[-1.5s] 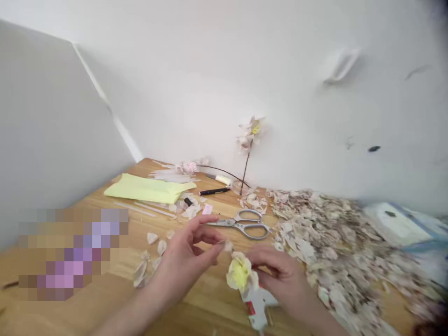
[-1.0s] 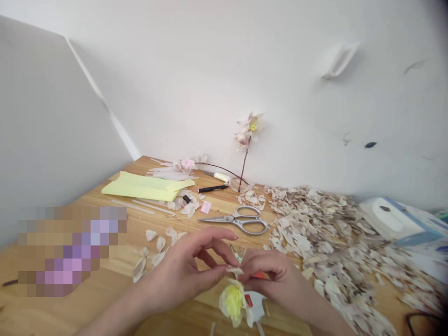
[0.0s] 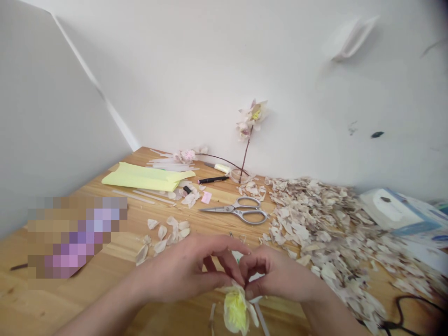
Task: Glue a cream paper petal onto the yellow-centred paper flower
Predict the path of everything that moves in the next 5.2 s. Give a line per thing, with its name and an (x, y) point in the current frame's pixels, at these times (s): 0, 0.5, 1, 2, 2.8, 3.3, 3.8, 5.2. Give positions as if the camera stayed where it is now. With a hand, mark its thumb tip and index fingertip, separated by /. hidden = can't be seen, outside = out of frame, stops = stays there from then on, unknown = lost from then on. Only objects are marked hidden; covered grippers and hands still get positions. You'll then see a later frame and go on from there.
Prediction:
yellow-centred paper flower: (236, 310) (239, 307) (241, 302) (248, 284) (248, 267) (246, 240) (232, 249) (230, 247)
cream paper petal: (238, 287) (237, 284) (237, 278) (239, 263) (240, 248) hidden hidden hidden
left hand: (236, 282)/(256, 256) (234, 282)/(256, 256) (235, 276)/(252, 250) (233, 252)/(243, 226) (231, 240)/(237, 217) (236, 262)/(233, 213) (231, 266)/(222, 206) (242, 270)/(236, 213)
right hand: (246, 304)/(239, 294) (247, 305)/(243, 290) (245, 303)/(242, 288) (244, 292)/(245, 280) (244, 281)/(240, 268) (239, 248)/(234, 238) (229, 261)/(223, 250) (229, 263)/(229, 256)

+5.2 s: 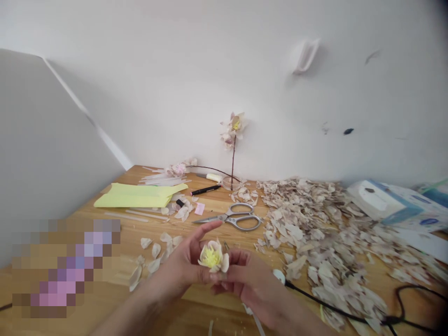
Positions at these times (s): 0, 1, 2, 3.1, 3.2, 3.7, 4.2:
yellow-centred paper flower: (213, 258) (206, 280) (207, 297) stops
cream paper petal: hidden hidden hidden hidden (137, 261) (206, 264) (198, 257)
left hand: (226, 280)/(223, 223) (177, 232)/(175, 226) (163, 241)/(167, 241) unknown
right hand: (214, 275)/(216, 268) (223, 267)/(215, 275) (231, 250)/(232, 258) (234, 242)/(235, 248) (232, 242)/(233, 248) (212, 277)/(212, 246) (221, 257)/(219, 243)

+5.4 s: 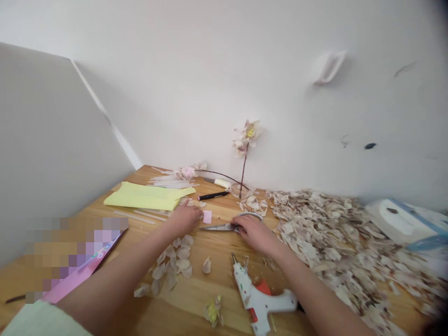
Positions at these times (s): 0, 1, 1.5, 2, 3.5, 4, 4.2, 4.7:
silver scissors: (232, 227) (253, 224) stops
yellow paper sheets: (148, 196) (148, 196) (136, 194) stops
small bunch of cream petals: (188, 205) (185, 234) (181, 244) (181, 244) (174, 252) (184, 261) stops
left hand: (197, 221)/(204, 221) (178, 220)/(189, 213) (166, 216)/(175, 205) (149, 222)/(154, 214) (162, 243)/(176, 237) (187, 240)/(183, 239) (187, 239)/(184, 238) (190, 232)/(188, 235)
right hand: (243, 229)/(231, 225) (199, 213)/(198, 208) (207, 233)/(195, 229) (188, 228)/(184, 219) (211, 249)/(192, 246) (271, 281)/(260, 275) (267, 287)/(250, 279) (288, 317)/(263, 299)

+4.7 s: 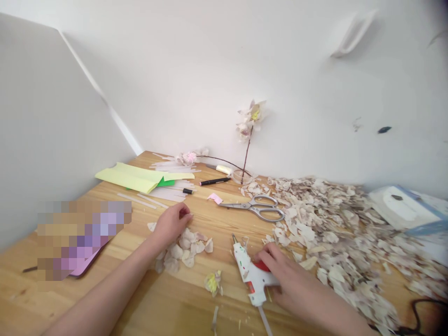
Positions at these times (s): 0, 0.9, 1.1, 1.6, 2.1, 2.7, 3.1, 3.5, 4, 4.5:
cream paper petal: (190, 217) (245, 260) (245, 265) (251, 255) (235, 230) (229, 227) (229, 228) (230, 229) (231, 231) (232, 233)
white hot glue gun: (253, 274) (276, 241) (269, 240) (284, 235) (299, 232) (307, 255) (303, 255) (303, 255) (304, 257) (307, 254)
left hand: (192, 214)/(189, 216) (250, 267)/(238, 230) (251, 272)/(242, 234) (258, 261)/(246, 244) (238, 231)/(235, 228) (226, 225)/(229, 223) (228, 227)/(229, 225) (228, 228)/(230, 226) (229, 230)/(230, 227) (229, 232)/(229, 229)
right hand: (283, 289)/(260, 273) (255, 257)/(256, 247) (248, 260)/(254, 244) (255, 247)/(266, 245) (288, 240)/(268, 235) (310, 278)/(287, 281) (304, 275)/(290, 286) (302, 279)/(293, 290) (302, 278)/(296, 292) (304, 273)/(298, 289)

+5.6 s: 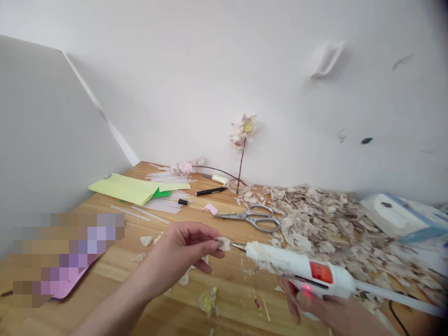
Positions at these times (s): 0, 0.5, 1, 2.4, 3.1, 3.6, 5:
yellow-centred paper flower: (208, 301) (208, 301) (208, 301) (208, 301) (204, 295) (255, 251) (242, 254)
cream paper petal: (223, 244) (224, 244) (224, 245) (210, 227) (212, 230) (214, 228) (230, 252)
white hot glue gun: (300, 269) (302, 271) (303, 272) (249, 285) (247, 289) stops
left hand: (223, 244)/(223, 242) (224, 244)/(224, 242) (225, 245)/(225, 243) (209, 227)/(211, 224) (212, 228)/(212, 227) (215, 227)/(214, 225) (233, 251)/(233, 253)
right hand: (295, 291)/(292, 309) (292, 296)/(293, 316) (291, 295)/(291, 309) (273, 299)/(257, 278) (225, 292)/(219, 292) (249, 256)/(270, 244) (243, 259)/(263, 248)

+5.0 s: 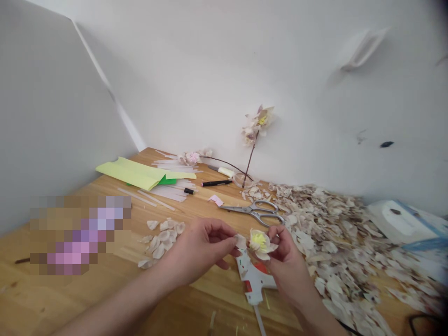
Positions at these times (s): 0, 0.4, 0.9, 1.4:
yellow-centred paper flower: (260, 244) (257, 248) (262, 250) (268, 250)
left hand: (243, 241)/(243, 243) (244, 242)/(244, 244) (246, 239)/(248, 248) (246, 230)/(250, 246)

